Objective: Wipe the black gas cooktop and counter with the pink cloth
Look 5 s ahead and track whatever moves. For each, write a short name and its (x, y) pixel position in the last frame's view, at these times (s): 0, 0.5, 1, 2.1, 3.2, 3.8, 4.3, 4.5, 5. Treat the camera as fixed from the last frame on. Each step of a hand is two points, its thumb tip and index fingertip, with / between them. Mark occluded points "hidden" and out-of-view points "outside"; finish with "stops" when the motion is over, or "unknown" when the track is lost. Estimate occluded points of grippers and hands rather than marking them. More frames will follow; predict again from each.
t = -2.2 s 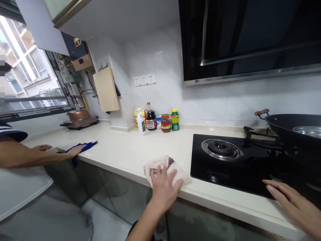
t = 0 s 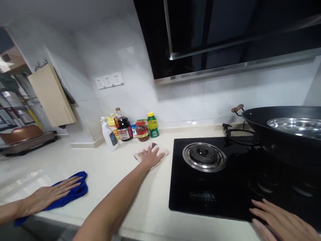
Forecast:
pink cloth with purple stripe: (151, 155) (163, 143) hidden (150, 173) (123, 215) (224, 236) (125, 220) (102, 214) (147, 220)
left hand: (164, 153)/(158, 148) (174, 142)/(171, 140) unknown

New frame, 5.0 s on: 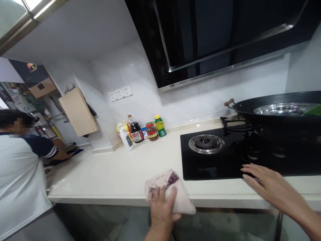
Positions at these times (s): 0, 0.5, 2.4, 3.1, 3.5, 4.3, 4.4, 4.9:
pink cloth with purple stripe: (169, 191) (216, 183) hidden (194, 188) (297, 182) (212, 179) (204, 176) (229, 156)
left hand: (181, 212)/(172, 189) (244, 212)/(239, 186) (178, 177)/(177, 172) (172, 172)/(173, 170) (174, 173)/(174, 170) (176, 176)/(176, 172) stops
right hand: (244, 179)/(241, 171) (239, 206)/(230, 185) unknown

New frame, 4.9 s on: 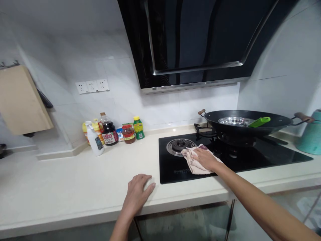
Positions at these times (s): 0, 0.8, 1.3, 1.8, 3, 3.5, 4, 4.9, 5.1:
pink cloth with purple stripe: (200, 159) (199, 152) (184, 144) (172, 138) (160, 144) (138, 148) (128, 164) (140, 186) (144, 194)
left hand: (153, 184)/(152, 179) (175, 196)/(176, 174) (183, 199)/(184, 178) (185, 188)/(187, 181) (186, 191)/(188, 186) unknown
right hand: (192, 159)/(188, 157) (191, 154)/(192, 148) unknown

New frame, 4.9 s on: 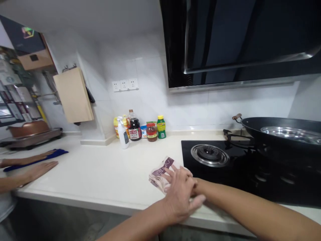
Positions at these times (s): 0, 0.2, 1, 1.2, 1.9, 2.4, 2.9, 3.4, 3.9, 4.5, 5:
pink cloth with purple stripe: (166, 187) (171, 197) (174, 166) (169, 157) (145, 159) (170, 177) (165, 173) (130, 167) (157, 176) (148, 189) (116, 197)
left hand: (203, 198)/(199, 185) (192, 185)/(189, 170) (190, 164)/(184, 156) (183, 154)/(177, 149) (161, 154)/(152, 151) (190, 179)/(182, 167) (182, 173)/(176, 163) (145, 162)/(138, 157) (173, 175)/(166, 166) (163, 188)/(159, 176) (121, 201)/(124, 188)

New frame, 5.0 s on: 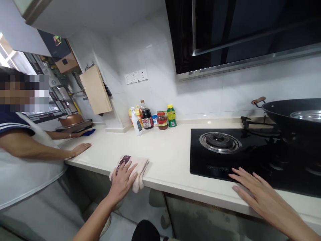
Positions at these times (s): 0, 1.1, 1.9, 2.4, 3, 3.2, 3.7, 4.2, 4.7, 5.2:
pink cloth with purple stripe: (130, 171) (180, 188) (155, 180) (175, 183) (226, 195) (226, 196) (195, 186) outside (303, 214) (214, 181)
left hand: (134, 174)/(136, 166) (191, 200)/(183, 181) (154, 188)/(160, 175) (175, 191)/(183, 177) (234, 206)/(241, 192) (204, 188)/(212, 182) (182, 161)/(182, 160) (188, 167)/(186, 164) (192, 169)/(190, 165) (188, 168)/(187, 165)
right hand: (233, 193)/(227, 177) (237, 185)/(230, 172) (240, 182)/(231, 173) (239, 179)/(231, 170) (230, 203)/(228, 181) (218, 214)/(218, 184) (186, 189)/(182, 176) outside (278, 218)/(271, 192) (201, 164)/(202, 162)

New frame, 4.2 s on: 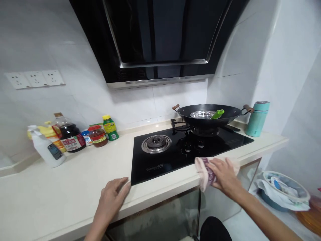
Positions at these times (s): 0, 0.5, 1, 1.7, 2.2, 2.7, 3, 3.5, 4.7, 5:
pink cloth with purple stripe: (216, 171) (202, 178) (154, 185) (161, 167) (155, 165) (163, 165) (173, 154) (170, 154) (201, 162) (201, 161)
right hand: (214, 179)/(207, 165) (194, 189)/(189, 172) (141, 174)/(143, 172) (149, 168)/(149, 159) (138, 169)/(142, 158) (153, 167)/(151, 160) (162, 155)/(164, 148) (159, 154)/(161, 147) (191, 160)/(190, 151) (194, 156)/(191, 150)

